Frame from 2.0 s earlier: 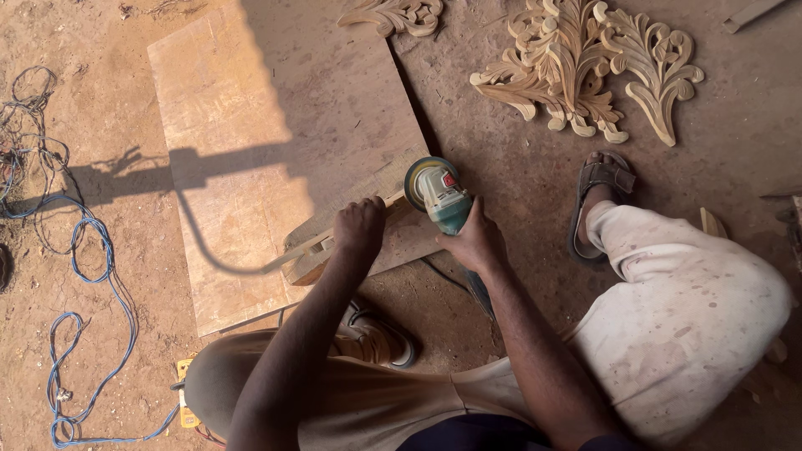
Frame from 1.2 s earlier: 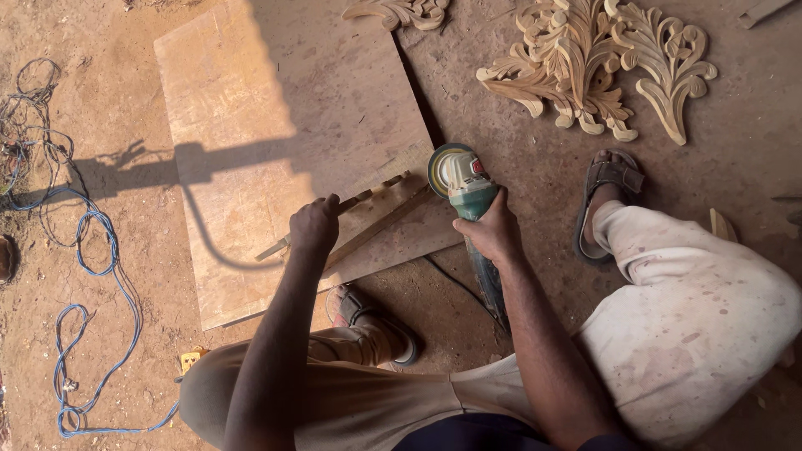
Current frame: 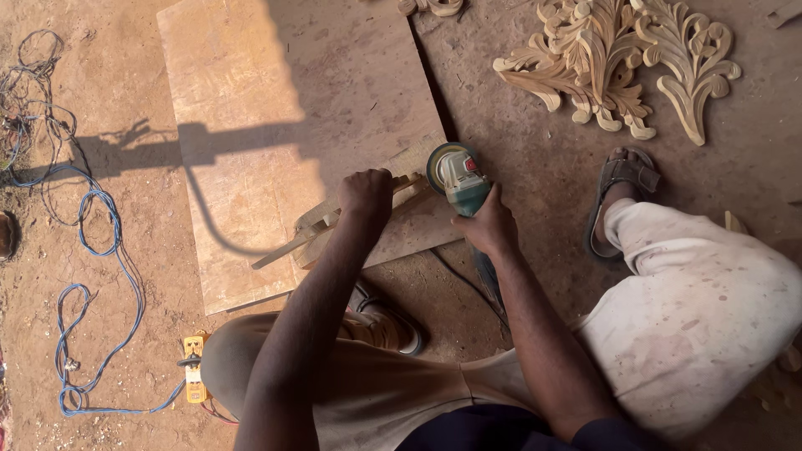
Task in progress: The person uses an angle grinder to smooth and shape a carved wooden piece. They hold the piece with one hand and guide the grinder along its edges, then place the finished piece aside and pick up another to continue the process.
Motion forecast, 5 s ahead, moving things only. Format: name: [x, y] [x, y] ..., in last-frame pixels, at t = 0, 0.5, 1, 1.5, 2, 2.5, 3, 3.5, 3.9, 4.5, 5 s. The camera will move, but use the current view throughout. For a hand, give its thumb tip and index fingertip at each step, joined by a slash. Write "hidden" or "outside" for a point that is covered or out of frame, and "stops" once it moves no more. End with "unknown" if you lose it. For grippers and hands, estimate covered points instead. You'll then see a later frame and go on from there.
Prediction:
green angle grinder: [469, 200] [465, 190] [472, 190] [471, 194] [467, 196] [491, 200] [485, 206] [488, 208] [489, 207] [466, 197] [447, 188]
carved wooden leaf ornament with flat back: [336, 215] [353, 204] [352, 205] [350, 204] [351, 210] [350, 217] [349, 204] [342, 201] [341, 206] [351, 174] [362, 167]
left hand: [391, 187]/[380, 192] [419, 172]/[420, 171] [419, 174]/[420, 174] [416, 173]/[419, 173] [419, 175]/[418, 174] [411, 189]/[413, 189] [353, 224]/[354, 217] [373, 210]/[342, 178] [362, 193]/[336, 178] [356, 181]/[350, 167] [362, 175]/[354, 165]
right hand: [455, 222]/[496, 181] [463, 223]/[495, 179] [467, 223]/[495, 184] [466, 226]/[498, 187] [463, 230]/[492, 192] [477, 219]/[510, 183] [467, 211]/[479, 187] [469, 211]/[491, 188] [472, 218]/[499, 194] [450, 208]/[479, 177] [436, 211]/[468, 172]

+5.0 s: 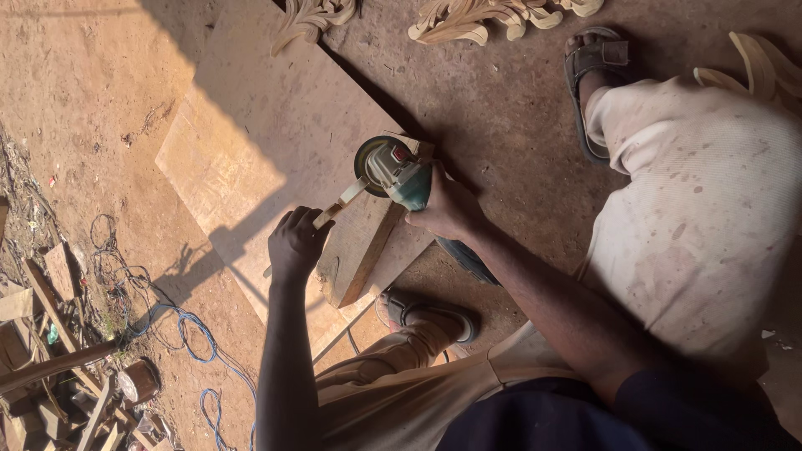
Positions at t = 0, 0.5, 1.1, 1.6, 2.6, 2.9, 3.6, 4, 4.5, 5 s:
green angle grinder: [414, 190] [424, 188] [424, 193] [423, 191] [423, 181] [430, 187] [403, 198] [416, 183] [413, 187] [419, 194]
carved wooden leaf ornament with flat back: [328, 214] [318, 217] [313, 219] [318, 215] [332, 212] [332, 212] [323, 218] [313, 210] [309, 213] [302, 214]
left hand: [332, 221]/[321, 217] [317, 226]/[308, 223] [309, 229]/[298, 226] [310, 228]/[301, 225] [322, 228]/[310, 223] [315, 229]/[304, 220] [319, 224]/[315, 217] [307, 224]/[295, 217] [306, 225]/[298, 216] [293, 231]/[282, 220]

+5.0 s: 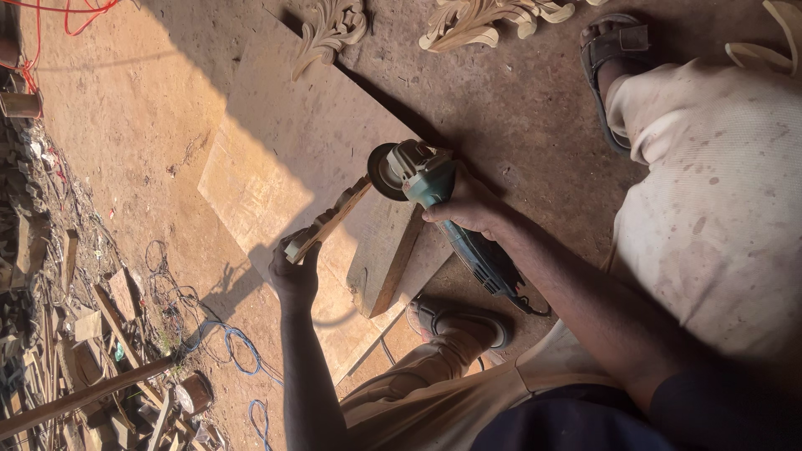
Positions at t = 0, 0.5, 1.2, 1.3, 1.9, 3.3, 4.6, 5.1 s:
green angle grinder: [437, 195] [429, 198] [435, 200] [429, 201] [426, 198] [444, 185] [462, 171] [472, 150]
carved wooden leaf ornament with flat back: [326, 223] [326, 227] [325, 223] [325, 226] [331, 219] [330, 222] [343, 230] [377, 250]
left hand: [318, 240]/[307, 230] [321, 240]/[315, 230] [320, 239]/[309, 228] [323, 241]/[316, 229] [329, 236]/[319, 228] [325, 239]/[318, 228] [327, 233]/[322, 221] [421, 261]/[392, 229]
right hand: [430, 220]/[439, 171] [426, 228]/[432, 167] [428, 225]/[427, 172] [425, 229]/[424, 173] [425, 227]/[435, 169] [438, 212]/[450, 162] [443, 179]/[446, 136] [456, 159]/[465, 123]

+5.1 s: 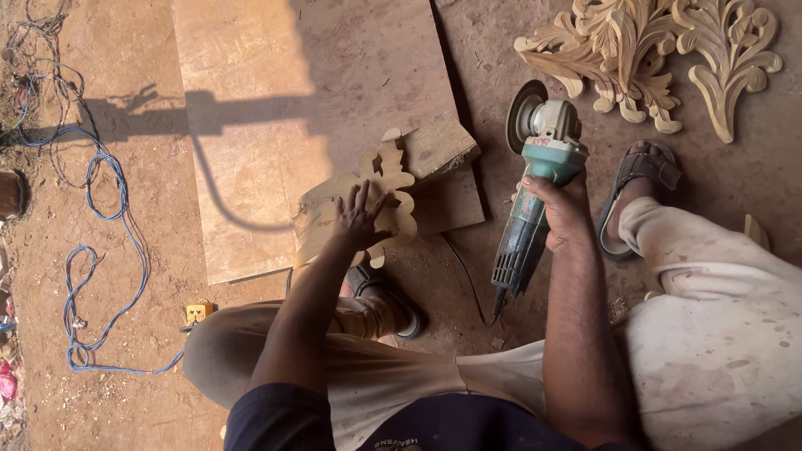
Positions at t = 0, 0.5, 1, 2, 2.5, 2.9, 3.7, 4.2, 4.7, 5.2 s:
green angle grinder: [539, 182] [538, 180] [551, 190] [529, 178] [487, 202] [473, 207] [503, 191] [499, 182] [539, 183] [390, 169]
carved wooden leaf ornament with flat back: [370, 203] [380, 209] [384, 208] [379, 185] [365, 202] [364, 203] [345, 189] stops
left hand: [394, 235]/[385, 189] [383, 259]/[394, 219] [408, 234]/[404, 208] [381, 218]/[357, 205] [334, 208]/[330, 221] [344, 203]/[337, 217] [403, 254]/[385, 206] [456, 298]/[481, 285] [464, 329]/[467, 203] [410, 252]/[416, 191]
right hand: [524, 181]/[545, 153] [523, 181]/[548, 151] [537, 183]/[563, 153] [509, 180]/[537, 150] [469, 208]/[500, 173] [456, 216]/[485, 175] [512, 174]/[492, 172] [545, 161]/[506, 155] [588, 165]/[565, 131] [405, 158]/[373, 131]

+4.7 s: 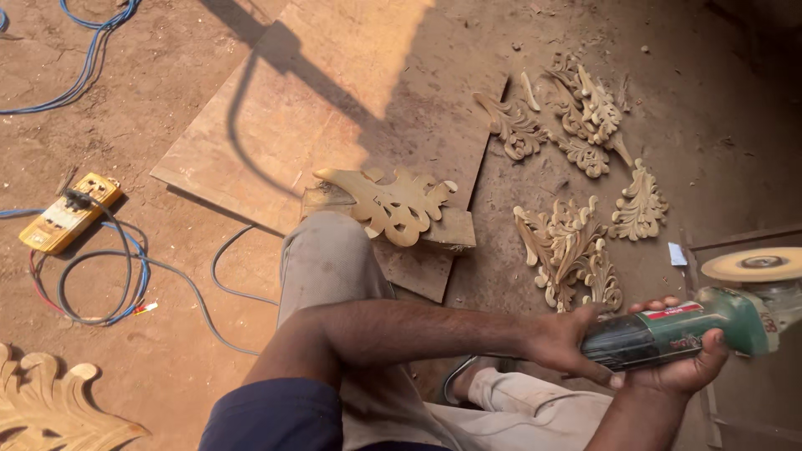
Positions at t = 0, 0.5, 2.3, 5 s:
green angle grinder: [689, 330] [598, 254] [388, 194] hidden
carved wooden leaf ornament with flat back: [390, 203] [390, 203] outside hidden
left hand: [608, 387]/[606, 306] [585, 312]/[572, 273] [396, 167]/[402, 172] unknown
right hand: [709, 338]/[679, 309] [649, 263]/[589, 222] outside outside

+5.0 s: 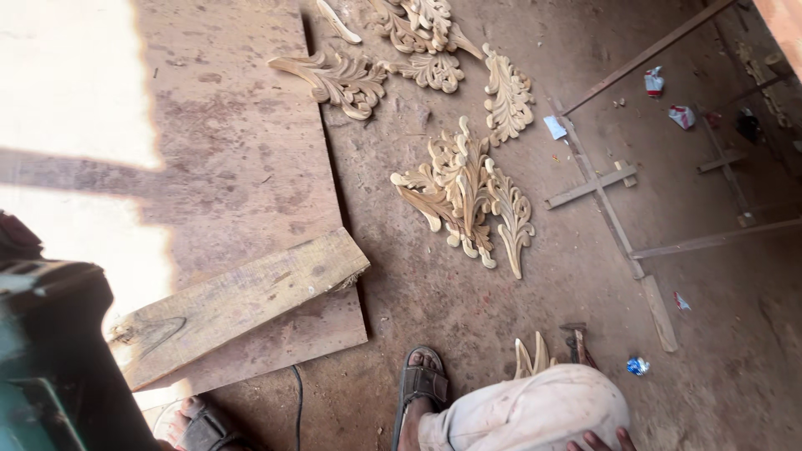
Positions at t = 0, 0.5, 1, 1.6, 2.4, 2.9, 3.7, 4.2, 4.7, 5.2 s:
green angle grinder: hidden hidden [53, 377] [110, 365] [383, 345] [395, 341] [427, 302] [426, 295] [398, 305] [351, 326]
carved wooden leaf ornament with curled fronds: [469, 179] [469, 179] [469, 179] [469, 179] [469, 179] [469, 179] [469, 179] [446, 144] [435, 147] [199, 267]
right hand: outside/[527, 441] outside/[531, 426] outside/[537, 410] [572, 440]/[558, 404] [411, 337]/[364, 319] [437, 328]/[388, 296] [442, 287]/[414, 284] [437, 286]/[418, 287] [410, 288]/[399, 288] [375, 301]/[354, 301]

